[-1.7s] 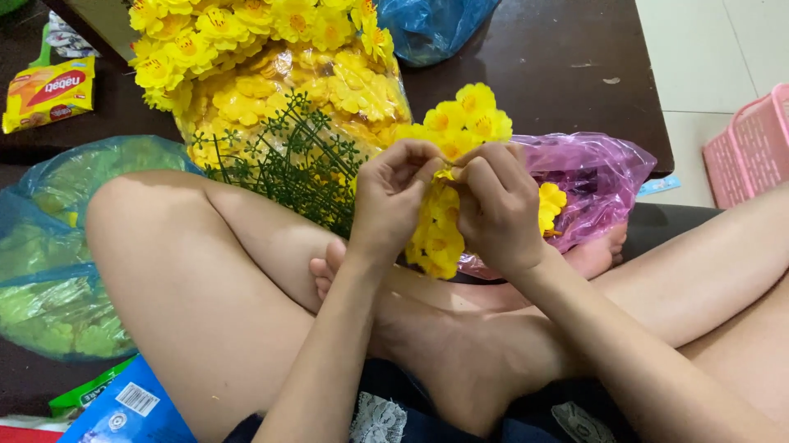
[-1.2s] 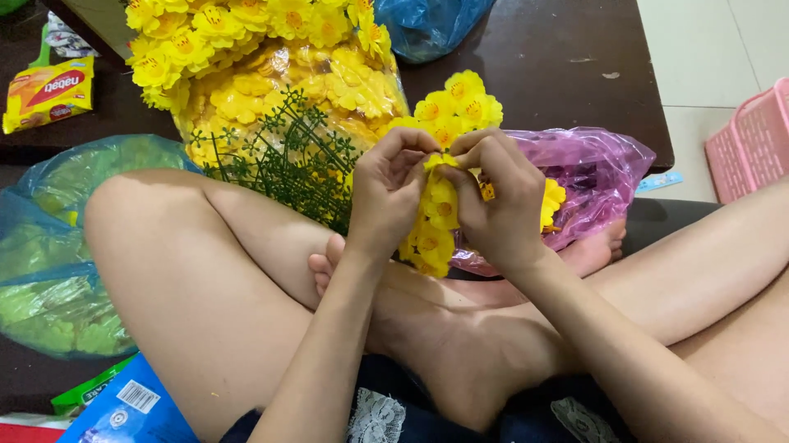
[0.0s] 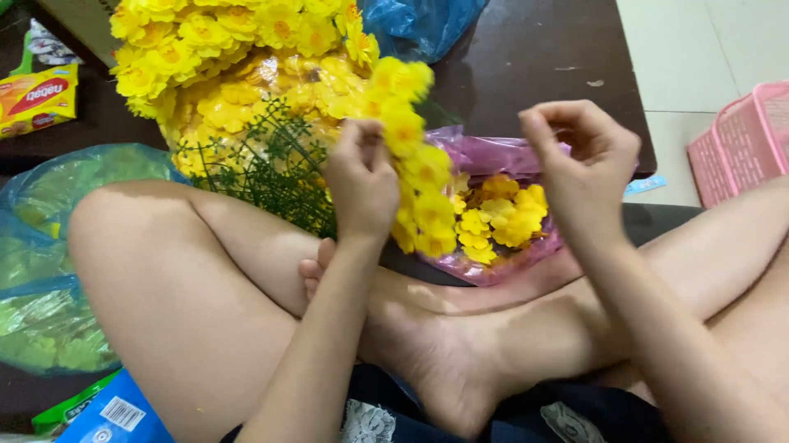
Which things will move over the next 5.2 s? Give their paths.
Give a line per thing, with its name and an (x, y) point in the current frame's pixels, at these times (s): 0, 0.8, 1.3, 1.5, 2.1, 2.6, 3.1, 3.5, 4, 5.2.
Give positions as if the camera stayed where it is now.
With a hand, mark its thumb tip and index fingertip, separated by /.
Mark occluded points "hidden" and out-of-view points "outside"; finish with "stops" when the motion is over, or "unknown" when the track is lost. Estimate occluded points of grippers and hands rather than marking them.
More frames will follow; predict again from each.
yellow artificial flower branch: (407, 158) (393, 149) stops
left hand: (379, 143)/(390, 133) (489, 195)/(508, 185) (467, 226)/(467, 212) (467, 220)/(467, 212) (481, 232)/(477, 213) (482, 180)/(489, 184) (488, 187)/(483, 182) (482, 178)/(480, 181) (489, 183)/(482, 188) (495, 177)/(487, 165)
right hand: (523, 117)/(530, 120) (530, 234)/(536, 226) (536, 230)/(537, 231) (539, 233)/(539, 231) (549, 209)/(543, 202) (523, 201)/(525, 187) (529, 195)/(534, 183) (539, 186)/(528, 175) (521, 198)/(527, 184) (537, 189)/(540, 179)

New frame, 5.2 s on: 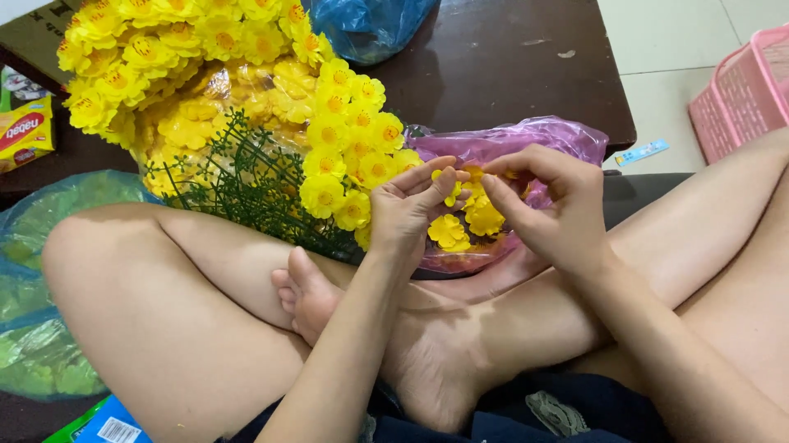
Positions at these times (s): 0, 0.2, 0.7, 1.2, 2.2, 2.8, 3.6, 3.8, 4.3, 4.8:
small yellow artificial blossom: (451, 185) (457, 187) (469, 181) (460, 185) (473, 189) (471, 186) (474, 185) (487, 165) (465, 181) (469, 183)
left hand: (450, 173)/(447, 160) (462, 177)/(453, 166) (457, 174)/(462, 166) (452, 178)/(455, 162) (462, 185)/(459, 178) (470, 190)/(455, 174) (453, 183)/(457, 178) (443, 191)/(450, 191) (461, 181)/(457, 173) (462, 179)/(450, 179)
right hand: (486, 183)/(486, 173) (483, 193)/(485, 182) (485, 186)/(487, 176) (475, 193)/(480, 182) (489, 181)/(483, 181) (478, 197)/(482, 187) (485, 175)/(483, 182) (499, 155)/(497, 160) (472, 185)/(472, 176) (482, 178)/(482, 172)

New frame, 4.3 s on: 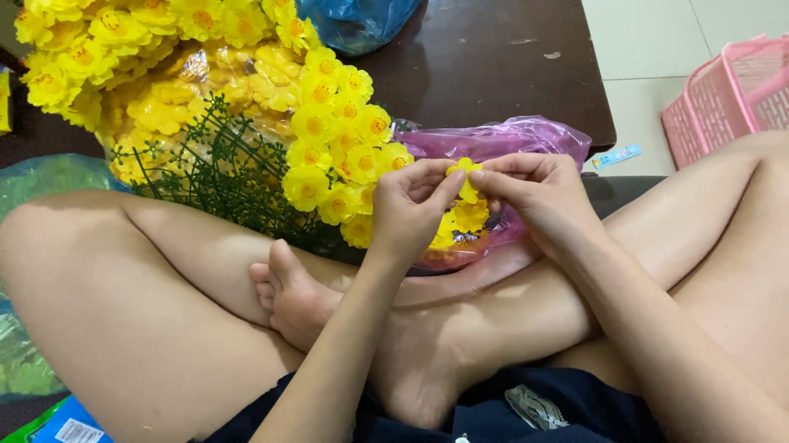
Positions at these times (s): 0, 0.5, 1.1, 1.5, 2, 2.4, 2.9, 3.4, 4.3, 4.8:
small yellow artificial blossom: (465, 177) (469, 179) (467, 178) (465, 178) (466, 180) (469, 179) (505, 154) (550, 133) (518, 159) (513, 154)
left hand: (462, 177)/(457, 169) (462, 175)/(449, 175) (459, 175)/(452, 166) (459, 178)/(459, 167) (454, 182)/(460, 173) (452, 182)/(464, 181) (442, 170)/(452, 166) (496, 228)/(488, 197) (482, 226)/(485, 201) (472, 178)/(467, 182)
right hand: (473, 181)/(473, 172) (483, 174)/(483, 169) (472, 197)/(479, 182) (461, 195)/(471, 183) (459, 198)/(469, 188) (462, 195)/(472, 188) (502, 154)/(506, 144) (558, 135)/(554, 115) (503, 171)/(515, 147) (507, 156)/(509, 142)

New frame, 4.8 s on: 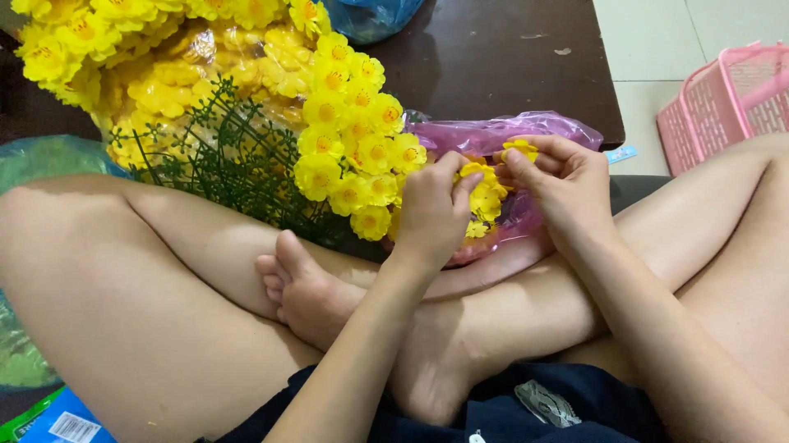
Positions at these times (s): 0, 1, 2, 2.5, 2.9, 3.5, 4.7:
small yellow artificial blossom: (519, 150) (502, 155) (509, 152) (523, 160) (508, 158) (512, 169) (519, 159)
yellow fabric petal layer: (473, 174) (468, 186) (470, 177) (481, 192) (453, 177) (472, 183) (481, 174)
left hand: (477, 173)/(471, 177) (466, 159)/(470, 170) (466, 167)/(470, 174) (461, 188)/(461, 195) (447, 177)/(448, 182) (465, 174)/(447, 162) (484, 175)/(484, 166)
right hand: (513, 152)/(515, 138) (489, 175)/(493, 140) (488, 175)/(498, 137) (499, 178)/(516, 146) (480, 174)/(496, 141) (479, 192)/(500, 160) (490, 184)/(507, 146)

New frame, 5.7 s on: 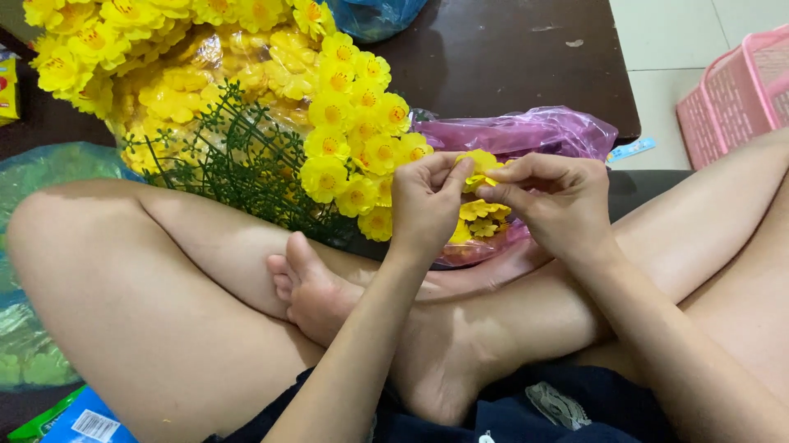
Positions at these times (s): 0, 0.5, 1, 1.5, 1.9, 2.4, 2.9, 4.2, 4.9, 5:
small yellow artificial blossom: (486, 174) (487, 171) (492, 174) (482, 171) (497, 167) (532, 149) (542, 149) (533, 163) stops
left hand: (464, 165)/(470, 160) (469, 167)/(482, 161) (476, 172)/(495, 167) (458, 173)/(472, 167) (477, 168)/(490, 165) (454, 171)/(467, 164) (464, 189)/(472, 174) (487, 177)/(474, 172) (496, 190)/(492, 165) (497, 192)/(489, 173)
right hand: (479, 192)/(494, 172) (478, 188)/(494, 174) (481, 181)/(500, 169) (477, 184)/(495, 170) (482, 175)/(507, 143) (531, 149)/(527, 136) (535, 146)/(532, 133) (506, 183)/(517, 153) (502, 174)/(516, 154) (503, 172)/(516, 155)

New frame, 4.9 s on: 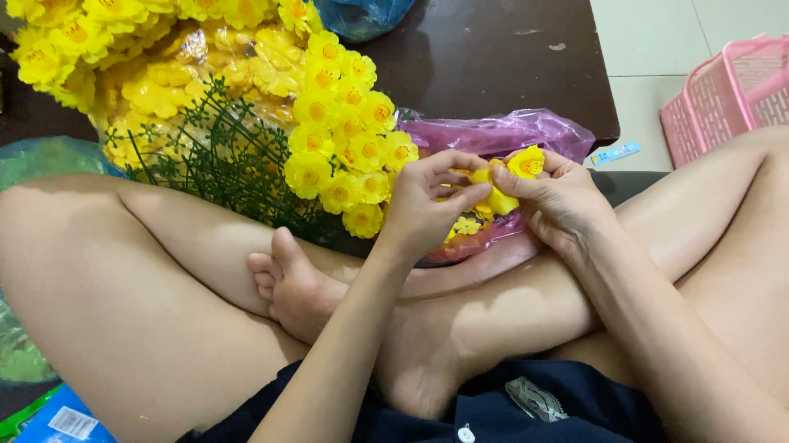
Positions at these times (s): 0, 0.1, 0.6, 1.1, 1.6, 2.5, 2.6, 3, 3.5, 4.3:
small yellow artificial blossom: (526, 162) (526, 165) (529, 161) (563, 147) (526, 156) (512, 167) (504, 170) (513, 163) (498, 158) (483, 179)
yellow fabric petal layer: (491, 186) (490, 189) (482, 184) (460, 173) (478, 178) (474, 191) (470, 197) (474, 182) (448, 174) (476, 167)
left hand: (490, 191)/(485, 166) (491, 193)/(482, 174) (492, 196)/(486, 174) (476, 182)/(466, 165) (490, 181)/(477, 177) (477, 172)/(464, 176) (474, 176)/(463, 184) (470, 162)/(465, 173) (448, 163)/(444, 164) (466, 165)/(470, 162)
right hand: (496, 176)/(509, 156) (496, 173)/(509, 157) (497, 169)/(510, 154) (528, 143)/(546, 134) (497, 172)/(511, 143) (485, 193)/(495, 160) (482, 199)/(489, 162) (491, 184)/(498, 152) (488, 163)/(484, 148) (468, 195)/(487, 171)

